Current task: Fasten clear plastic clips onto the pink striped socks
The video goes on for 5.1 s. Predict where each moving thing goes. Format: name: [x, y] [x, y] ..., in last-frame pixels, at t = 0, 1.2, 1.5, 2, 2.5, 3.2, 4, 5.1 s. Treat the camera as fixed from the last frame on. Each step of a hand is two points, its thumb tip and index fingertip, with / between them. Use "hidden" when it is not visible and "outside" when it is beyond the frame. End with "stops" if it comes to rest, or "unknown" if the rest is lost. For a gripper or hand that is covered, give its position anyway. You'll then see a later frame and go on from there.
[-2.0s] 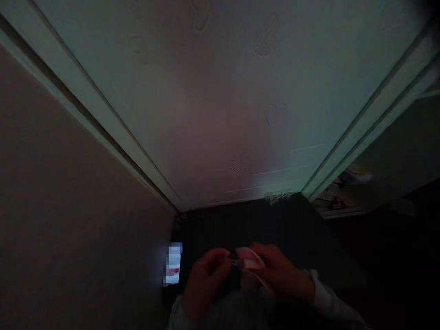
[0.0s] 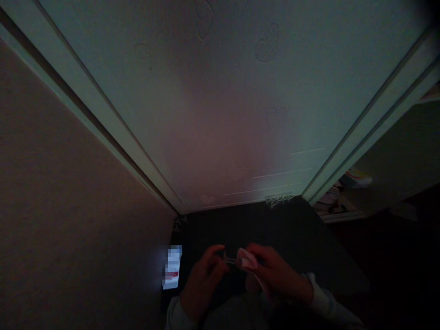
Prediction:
pink striped sock: [249, 264] [245, 275] [246, 282] [251, 291] [252, 292] [245, 276] [243, 245] [252, 258]
clear plastic clip: [230, 260] [229, 273] [230, 279] [233, 288] [234, 288] [232, 264] [230, 243] [229, 247]
left hand: [225, 260]/[226, 248] [229, 261]/[226, 283] [233, 273]/[227, 287] [234, 291]/[228, 295] [234, 300]/[232, 278] [233, 279]/[233, 277] [224, 240]/[228, 237] [226, 248]/[227, 239]
right hand: [240, 264]/[244, 269] [245, 275]/[239, 274] [247, 282]/[241, 282] [244, 286]/[245, 291] [243, 286]/[247, 290] [246, 277]/[242, 281] [242, 243]/[238, 245] [244, 252]/[242, 251]

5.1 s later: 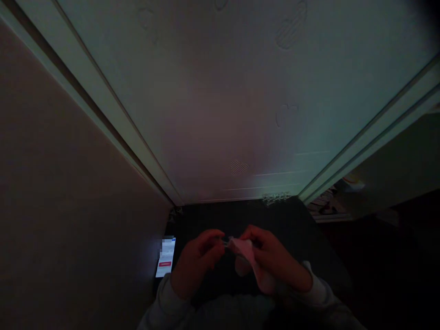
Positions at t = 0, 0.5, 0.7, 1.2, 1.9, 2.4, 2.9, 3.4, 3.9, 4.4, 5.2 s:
pink striped sock: [249, 257] [248, 269] [248, 262] [249, 268] [249, 269] [250, 263] [241, 267] [240, 267] [241, 267] [246, 257] [244, 261]
clear plastic clip: [227, 244] [225, 255] [223, 250] [227, 257] [229, 254] [230, 258] hidden hidden hidden [227, 254] [227, 256]
left hand: [224, 245]/[224, 236] [221, 264]/[222, 241] [216, 248]/[218, 238] [223, 268]/[226, 253] [221, 264]/[227, 251] [224, 269]/[228, 252] [224, 261]/[223, 239] [226, 263]/[227, 246] [224, 263]/[224, 246] stops
right hand: [241, 250]/[239, 248] [238, 256]/[243, 254] [235, 253]/[242, 251] [237, 258]/[247, 257] [239, 254]/[233, 253] [237, 259]/[234, 256] [241, 261]/[231, 258] [237, 265]/[222, 255] [239, 263]/[228, 257] [238, 256]/[235, 253] [238, 258]/[234, 255]

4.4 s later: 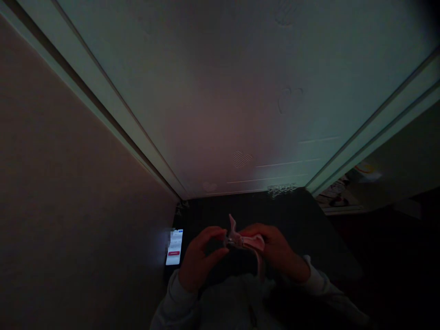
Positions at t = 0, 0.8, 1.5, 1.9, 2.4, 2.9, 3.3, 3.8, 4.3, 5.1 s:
pink striped sock: [249, 243] [247, 247] [248, 258] [248, 251] [244, 242] [245, 252] [242, 249] [245, 240] [246, 245] [252, 260]
clear plastic clip: [230, 240] [230, 242] [230, 244] [228, 242] [232, 242] [229, 247] [227, 247] [225, 240] [227, 246] [237, 258]
left hand: [226, 249]/[227, 234] [225, 251]/[226, 236] [225, 251]/[229, 240] [220, 237]/[224, 233] [227, 250]/[230, 233] [226, 251]/[226, 238] [225, 240]/[226, 246] [214, 234]/[219, 237] [224, 243]/[226, 236] [236, 264]/[236, 252]
right hand: [241, 242]/[238, 239] [241, 244]/[237, 242] [241, 245]/[239, 243] [239, 245]/[244, 247] [241, 242]/[239, 234] [240, 249]/[237, 245] [241, 250]/[244, 253] [254, 240]/[251, 241] [244, 251]/[238, 234] [250, 261]/[255, 264]

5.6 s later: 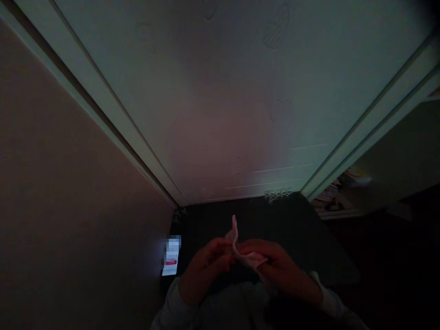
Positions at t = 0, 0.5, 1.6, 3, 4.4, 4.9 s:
pink striped sock: [247, 256] [251, 269] [244, 252] [243, 271] [245, 262] [243, 262]
clear plastic clip: [235, 262] [234, 262] [230, 254] [227, 255] [227, 249] [225, 253]
left hand: [231, 257]/[235, 249] [232, 272]/[234, 258] [223, 253]/[226, 245] [227, 259]/[229, 248] unknown
right hand: [252, 264]/[235, 256] [246, 266]/[240, 263] [249, 258]/[242, 246] [244, 266]/[226, 258] [243, 255]/[232, 250] [243, 259]/[230, 249]

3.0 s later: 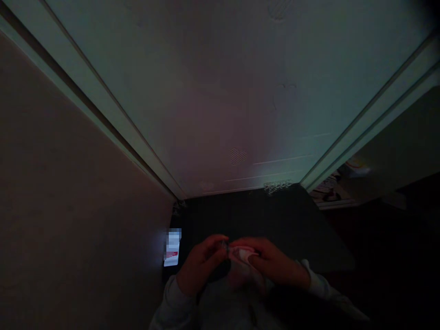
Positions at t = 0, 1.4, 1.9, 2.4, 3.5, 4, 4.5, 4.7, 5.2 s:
pink striped sock: [243, 262] [245, 253] [243, 253] [247, 246] [250, 256] [245, 250] [249, 251] [249, 251] [246, 247]
right hand: [244, 257]/[226, 250] [243, 246]/[232, 242] [243, 250]/[230, 241] [245, 248]/[242, 244] [244, 252]/[242, 248] [241, 248]/[242, 248] [243, 246]/[247, 245] [244, 253]/[244, 244] [245, 256]/[237, 243]

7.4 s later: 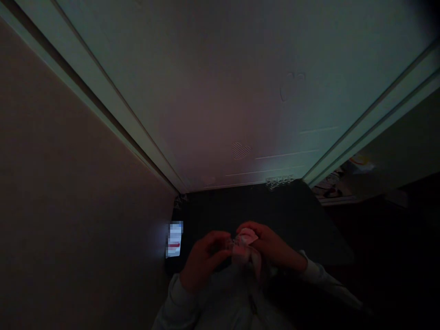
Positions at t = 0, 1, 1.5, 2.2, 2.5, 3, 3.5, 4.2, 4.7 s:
pink striped sock: [245, 247] [249, 246] [247, 244] [244, 235] [245, 236] [241, 241] [240, 258] [254, 271] [275, 266]
clear plastic clip: [231, 245] [232, 241] [231, 239] [230, 238] [231, 236] [229, 237] [233, 247] [240, 265] [259, 259]
left hand: [231, 251]/[231, 239] [229, 249]/[230, 234] [227, 244]/[229, 232] [228, 242]/[229, 234] [227, 241]/[229, 234] [228, 240]/[229, 236] [224, 245]/[225, 268] [238, 258]/[240, 270] [254, 254]/[255, 266]
right hand: [243, 244]/[236, 236] [244, 243]/[245, 238] [245, 244]/[243, 238] [241, 238]/[241, 225] [243, 241]/[240, 230] [242, 238]/[238, 240] [242, 260]/[234, 263] [257, 271]/[251, 274] [280, 268]/[266, 270]

